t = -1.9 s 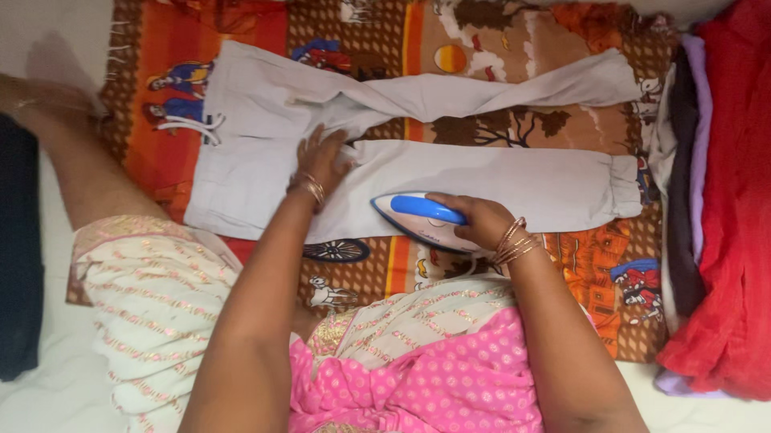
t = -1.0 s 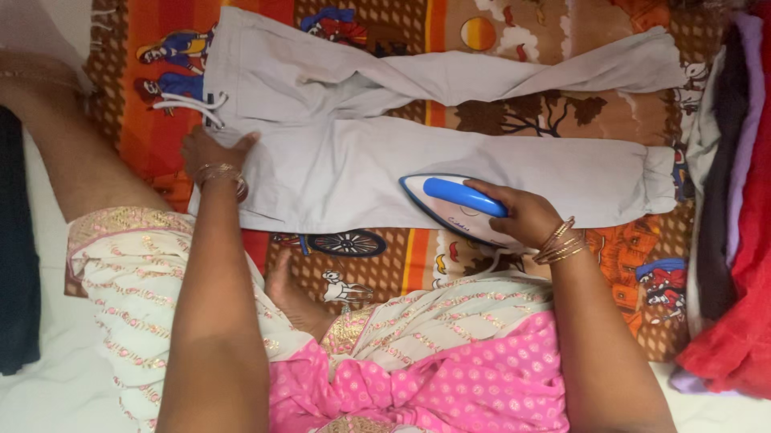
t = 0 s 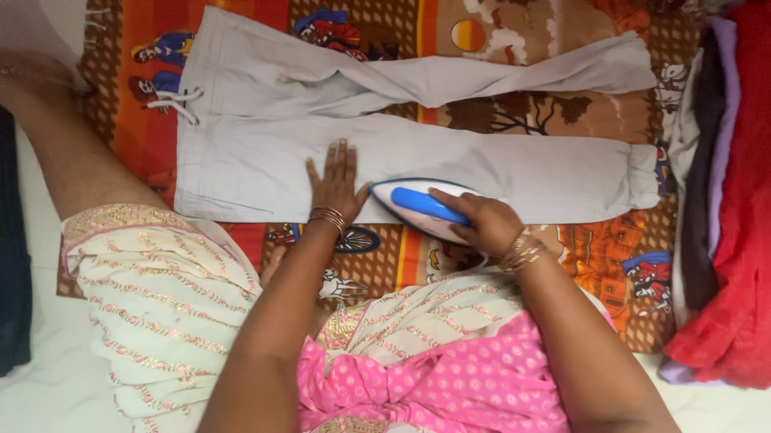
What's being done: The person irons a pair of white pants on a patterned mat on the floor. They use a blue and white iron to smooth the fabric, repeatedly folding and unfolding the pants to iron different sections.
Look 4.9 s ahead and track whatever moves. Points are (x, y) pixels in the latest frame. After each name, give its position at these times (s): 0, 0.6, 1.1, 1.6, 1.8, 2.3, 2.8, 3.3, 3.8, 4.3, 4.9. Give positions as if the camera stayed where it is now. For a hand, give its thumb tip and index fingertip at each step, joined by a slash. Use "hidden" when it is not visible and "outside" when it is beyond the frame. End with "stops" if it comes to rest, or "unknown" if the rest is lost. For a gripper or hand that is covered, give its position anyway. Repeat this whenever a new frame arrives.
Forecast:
blue and white iron: (425, 210) (584, 202) (494, 191) (541, 196) (498, 188) (575, 189) (467, 194) (460, 213) (384, 205) (286, 197) (255, 185)
left hand: (371, 185)/(352, 144) (340, 192)/(290, 179) (367, 223)/(319, 178) (369, 233)/(323, 185) (368, 233)/(319, 184) (368, 232)/(319, 185) (366, 234)/(318, 187) (360, 242)/(320, 187) (274, 231)/(249, 200) (274, 226)/(262, 204) (270, 224)/(258, 201)
right hand: (456, 227)/(435, 189) (591, 204)/(631, 168) (516, 201)/(524, 157) (555, 209)/(577, 168) (516, 204)/(526, 159) (583, 197)/(615, 159) (485, 209)/(487, 165) (479, 220)/(479, 177) (398, 220)/(395, 179) (310, 202)/(289, 167) (271, 189)/(258, 150)

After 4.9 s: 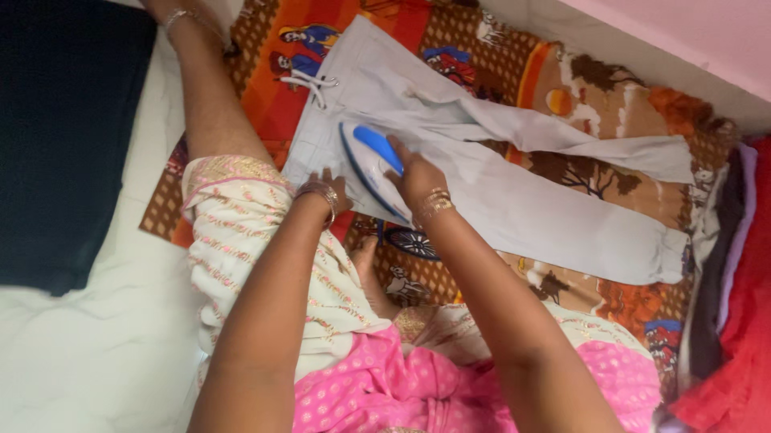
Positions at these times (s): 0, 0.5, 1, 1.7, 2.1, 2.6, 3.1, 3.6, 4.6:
blue and white iron: (375, 165) (583, 235) (509, 238) (570, 242) (641, 266) (605, 247) (610, 258) (607, 255) (681, 330)
left hand: (350, 205)/(340, 180) (350, 207)/(340, 177) (410, 189)/(399, 150) (443, 224)/(423, 178) unknown
right hand: (388, 174)/(392, 136) (594, 244)/(622, 220) (530, 252)/(546, 224) (583, 256)/(614, 231) (650, 271)/(695, 262) (618, 258)/(655, 242) (620, 262)/(661, 247) (624, 263)/(660, 241) (692, 343)/(727, 352)

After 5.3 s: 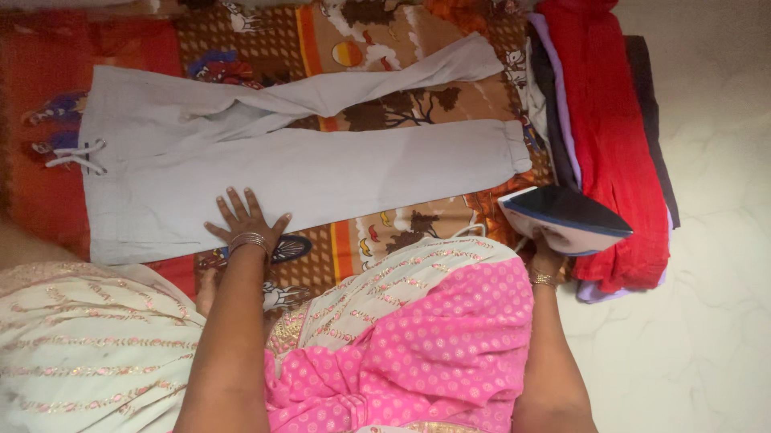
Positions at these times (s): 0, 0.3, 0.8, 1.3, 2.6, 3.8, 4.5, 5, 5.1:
blue and white iron: (561, 220) (553, 214) (567, 199) stops
white drawstring pants: (284, 155) (284, 155) (284, 155) (284, 155) (319, 179) (318, 139) (307, 155) (299, 153) (298, 152)
left hand: (291, 216)/(248, 189) (293, 217)/(252, 189) (294, 218)/(254, 191) (322, 178)/(307, 147) (339, 133)/(353, 126) (230, 110)/(227, 88) (176, 113)/(147, 84) (179, 105)/(146, 83) (180, 104)/(146, 82)
right hand: (536, 227)/(547, 220) (529, 229)/(544, 214) (594, 187)/(622, 175) (436, 128)/(440, 120) (423, 136)/(425, 126) (573, 80)/(596, 59) (487, 112)/(502, 101) (463, 101)/(473, 90) (463, 103)/(473, 92)

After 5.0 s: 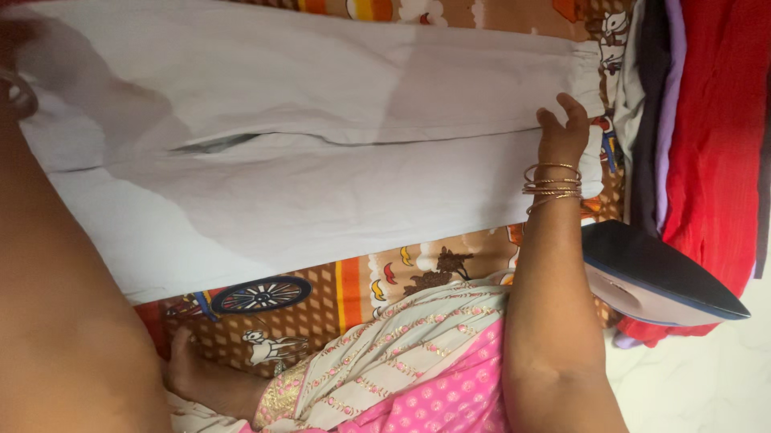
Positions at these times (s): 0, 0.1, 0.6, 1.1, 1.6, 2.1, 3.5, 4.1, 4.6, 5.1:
white drawstring pants: (307, 156) (306, 155) (303, 150) (303, 150) (326, 147) (323, 182) (309, 168) stops
left hand: (136, 78)/(81, 37) (136, 77)/(81, 37) (248, 121)/(206, 75) (323, 272)/(311, 204) (229, 269)/(225, 254) (228, 307)/(230, 290) (250, 175)/(250, 165) (319, 188)/(309, 169) (331, 144)/(321, 103) (326, 138)/(315, 93)
right hand: (542, 111)/(561, 96) (541, 113)/(560, 97) (497, 120)/(510, 98) (498, 129)/(515, 106) (581, 177)/(595, 176) (621, 187)/(635, 182) (564, 129)/(563, 126) (593, 135)/(571, 128) (426, 120)/(452, 78) (541, 89)/(591, 82)

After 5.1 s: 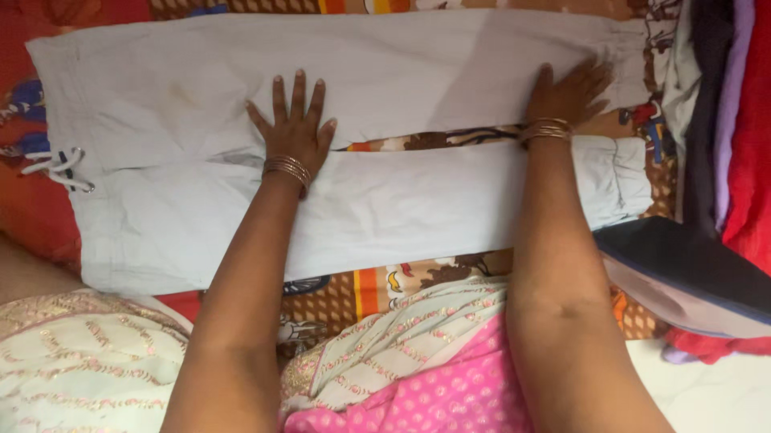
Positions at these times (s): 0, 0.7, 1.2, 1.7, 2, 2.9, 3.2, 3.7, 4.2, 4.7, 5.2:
blue and white iron: (684, 277) (684, 277) (684, 277) (643, 293) (684, 280) (523, 128) (541, 126) (562, 117) (415, 135) (424, 137) (538, 106)
left hand: (332, 125)/(321, 87) (334, 127)/(322, 87) (301, 253)/(263, 218) (301, 250)/(268, 219) (301, 252)/(269, 220) (291, 260)/(256, 229) stops
right hand: (542, 70)/(592, 58) (507, 50)/(560, 20) outside (606, 319)/(629, 297) (665, 303)/(706, 294) (527, 131)/(584, 89) (547, 125)/(605, 74) (572, 120)/(634, 71) (430, 147)/(441, 86) (431, 150)/(445, 85) (551, 112)/(597, 57)

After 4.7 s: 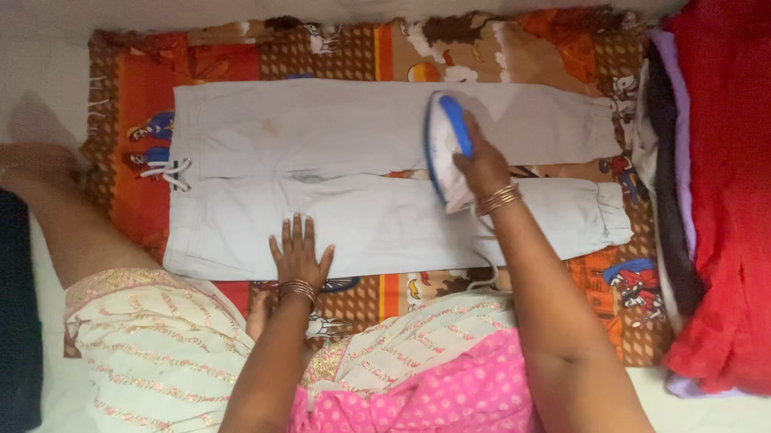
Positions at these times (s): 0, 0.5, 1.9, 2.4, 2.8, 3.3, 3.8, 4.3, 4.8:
blue and white iron: (451, 149) (539, 137) (375, 160) (472, 142) (383, 138) (327, 129) (359, 123) (269, 130) (257, 135)
left hand: (332, 245)/(307, 217) (329, 246)/(305, 217) (327, 244)/(302, 215) (327, 248)/(301, 218) (243, 256)/(224, 227) (251, 249)/(230, 222) (255, 253)/(228, 223) stops
right hand: (455, 159)/(469, 111) (549, 141)/(581, 102) (391, 176)/(384, 129) (478, 144)/(501, 99) (383, 136)/(392, 92) (332, 134)/(317, 91) (360, 131)/(354, 87) (279, 133)/(250, 97) (267, 132)/(240, 96)

